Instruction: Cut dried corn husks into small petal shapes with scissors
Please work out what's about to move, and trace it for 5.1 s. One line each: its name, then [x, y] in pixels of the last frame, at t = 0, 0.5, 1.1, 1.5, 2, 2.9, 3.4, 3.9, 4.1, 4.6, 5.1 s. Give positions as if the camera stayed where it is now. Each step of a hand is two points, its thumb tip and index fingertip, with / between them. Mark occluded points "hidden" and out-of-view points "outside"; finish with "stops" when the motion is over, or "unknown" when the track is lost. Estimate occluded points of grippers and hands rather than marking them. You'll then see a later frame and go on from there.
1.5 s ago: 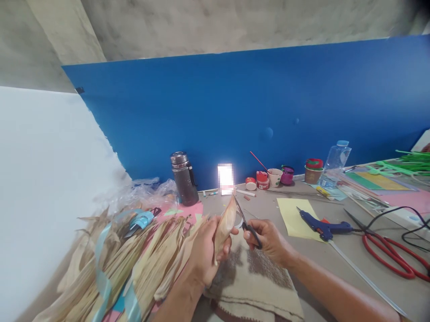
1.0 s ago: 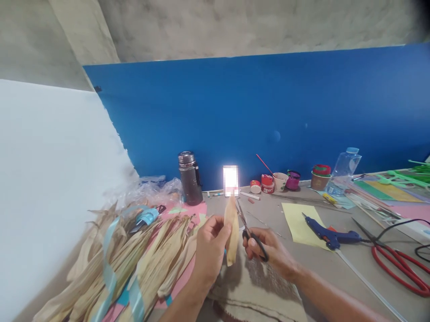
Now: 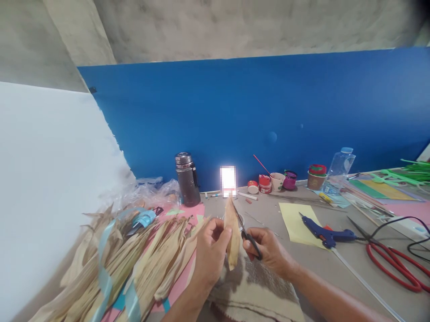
black-handled scissors: [245, 232] [247, 226] [250, 229] [256, 219] [256, 218] [251, 232] [244, 244] [241, 245] [241, 253] [240, 253] [249, 223]
long pointed corn husk piece: [231, 232] [227, 236] [235, 225] [239, 233] [248, 244] [208, 227] [190, 221] [207, 213] [213, 219] [221, 229] [202, 209]
small corn husk flower: hidden hidden hidden hidden [220, 221] [220, 221] [220, 221] [220, 221] [222, 222] [231, 206] [224, 201]
left hand: [231, 227]/[228, 236] [226, 229]/[222, 236] [222, 232]/[230, 231] [225, 234]/[235, 237] [248, 246]/[244, 244] [205, 213]/[216, 215] [194, 224]/[192, 219] [209, 219]/[209, 224] [213, 222]/[210, 228] [218, 219]/[225, 212] [217, 204]/[215, 208]
right hand: [243, 242]/[252, 254] [243, 233]/[253, 246] [254, 221]/[244, 241] [254, 223]/[252, 234] [250, 234]/[256, 236] [256, 235]/[256, 255] [248, 261]/[255, 259] [250, 258]/[249, 242] [250, 265]/[251, 249] [250, 268]/[250, 251] [246, 236]/[252, 237]

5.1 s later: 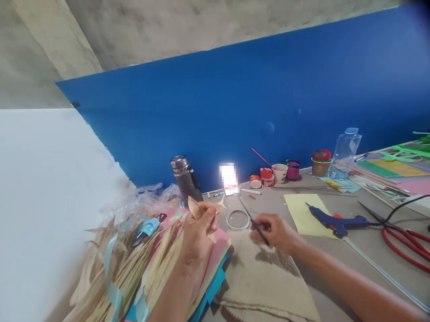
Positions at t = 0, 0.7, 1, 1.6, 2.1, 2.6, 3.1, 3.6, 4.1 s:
black-handled scissors: [253, 222] [269, 213] [273, 202] [275, 202] [257, 214] [252, 230] [254, 234] [253, 240] [252, 238]
long pointed corn husk piece: [200, 215] [230, 226] [232, 227] [232, 227] [209, 219] [226, 223] [231, 223] [229, 230] [213, 208]
small corn husk flower: [220, 205] [255, 220] [254, 218] [251, 218] [226, 223] stops
left hand: [215, 208]/[214, 211] [246, 220]/[242, 226] [247, 221]/[241, 225] [246, 222]/[240, 226] [208, 202]/[217, 207] [231, 216]/[230, 217] [238, 223]/[233, 224] [231, 217]/[232, 218] [219, 209]/[219, 211]
right hand: [251, 235]/[257, 236] [260, 221]/[262, 214] [262, 215]/[265, 210] [262, 213]/[265, 209] [252, 223]/[255, 227] [252, 244]/[259, 251] [254, 250]/[266, 252] [253, 256]/[270, 256] [251, 253]/[263, 252]

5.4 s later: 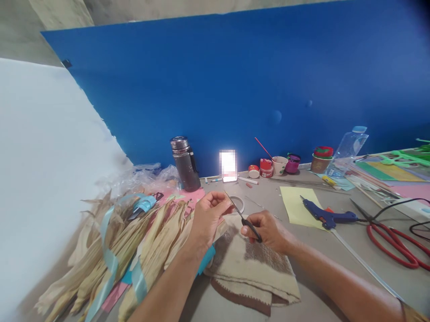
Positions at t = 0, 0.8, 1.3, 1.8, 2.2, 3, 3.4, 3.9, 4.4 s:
black-handled scissors: [243, 219] [242, 220] [242, 220] [242, 220] [242, 220] [248, 210] [261, 200] stops
long pointed corn husk piece: [227, 204] [230, 202] [230, 203] [230, 204] [229, 203] [225, 202] [243, 214] [250, 216] [256, 223]
left hand: [233, 201]/[227, 199] [233, 202]/[228, 201] [233, 202]/[227, 200] [232, 202]/[224, 200] [231, 203]/[224, 200] [228, 201]/[221, 198] [249, 222]/[242, 215] [252, 215]/[247, 225] [261, 232]/[257, 240]
right hand: [238, 230]/[252, 242] [238, 229]/[248, 241] [239, 228]/[249, 242] [238, 231]/[249, 242] [238, 231]/[250, 242] [242, 221]/[249, 228] [250, 215]/[249, 209] [250, 216]/[253, 210] [252, 210]/[255, 208]

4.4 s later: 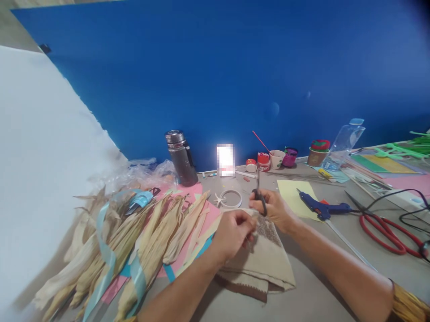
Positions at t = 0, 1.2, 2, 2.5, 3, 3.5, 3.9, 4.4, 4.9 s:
black-handled scissors: [259, 192] [252, 200] [246, 206] [232, 203] [246, 198] [256, 190] [254, 196] [251, 195] [250, 199]
short yellowish corn husk piece: hidden hidden hidden hidden [226, 220] [234, 208] [240, 216] [234, 222] [235, 219]
pale corn husk strips: [188, 225] [195, 228] [188, 213] [191, 234] [185, 223] [188, 230] [185, 226] stops
left hand: [258, 224]/[254, 232] [216, 225]/[214, 226] [196, 193]/[197, 200] [210, 212]/[214, 210] [197, 247]/[204, 239] [192, 207]/[197, 208] [233, 223]/[236, 228] [235, 217]/[229, 226] [233, 214]/[233, 224]
right hand: [249, 203]/[251, 201] [243, 211]/[247, 208] [237, 219]/[241, 216] [224, 213]/[231, 216] [237, 214]/[240, 208] [246, 201]/[249, 197] [244, 205]/[248, 207] [239, 210]/[242, 208] [237, 214]/[241, 210]

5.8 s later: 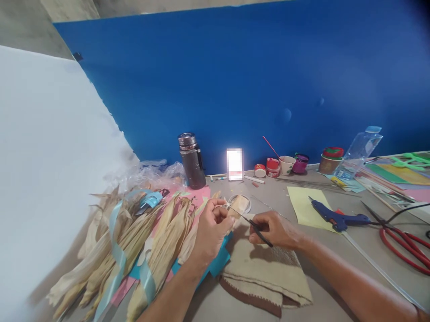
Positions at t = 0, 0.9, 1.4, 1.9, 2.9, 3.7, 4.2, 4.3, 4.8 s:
black-handled scissors: [251, 224] [247, 229] [248, 229] [248, 230] [251, 223] [245, 230] stops
short yellowish corn husk piece: [236, 208] [223, 204] [229, 208] [227, 206] [225, 209] [230, 214] [228, 214] [228, 214] [226, 208]
left hand: [235, 220]/[226, 205] [223, 204]/[221, 211] [230, 210]/[229, 216] [229, 209]/[228, 215] [227, 209]/[226, 212] [234, 215]/[230, 221] [233, 217]/[229, 223] stops
right hand: [250, 239]/[257, 238] [252, 242]/[262, 239] [244, 244]/[257, 245] [245, 243]/[261, 248] [248, 235]/[255, 244] [242, 242]/[252, 250] [241, 246]/[257, 253] [241, 247]/[258, 255] [241, 249]/[261, 256]

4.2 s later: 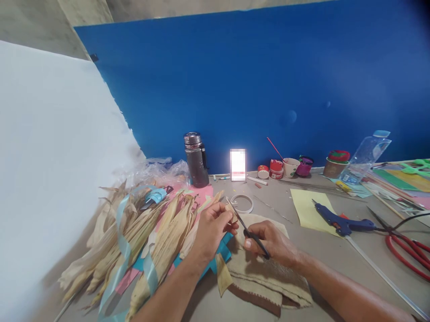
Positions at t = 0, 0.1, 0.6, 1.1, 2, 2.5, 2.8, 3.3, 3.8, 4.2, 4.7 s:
black-handled scissors: [247, 231] [247, 231] [246, 231] [258, 209] [263, 202] [246, 226] [246, 227] [246, 227] [246, 227] [251, 219] [255, 212]
short yellowish corn husk piece: [230, 211] [231, 211] [228, 205] [243, 219] [247, 217] [232, 207] [232, 207] [232, 208] [230, 208] [231, 211] [219, 201]
left hand: [235, 215]/[230, 220] [234, 216]/[230, 220] [233, 214]/[229, 220] [239, 223]/[239, 229] [250, 221]/[241, 225] [237, 210]/[231, 216] [237, 210]/[232, 216] [236, 209]/[231, 215] [233, 209]/[228, 215] [235, 209]/[230, 213] [222, 203]/[218, 206]
right hand: [242, 243]/[258, 252] [242, 244]/[258, 253] [242, 246]/[261, 255] [244, 225]/[248, 218] [253, 213]/[255, 220] [239, 238]/[252, 251] [241, 238]/[253, 250] [240, 240]/[253, 250] [239, 240]/[257, 255] [245, 227]/[254, 243] [251, 220]/[254, 235]

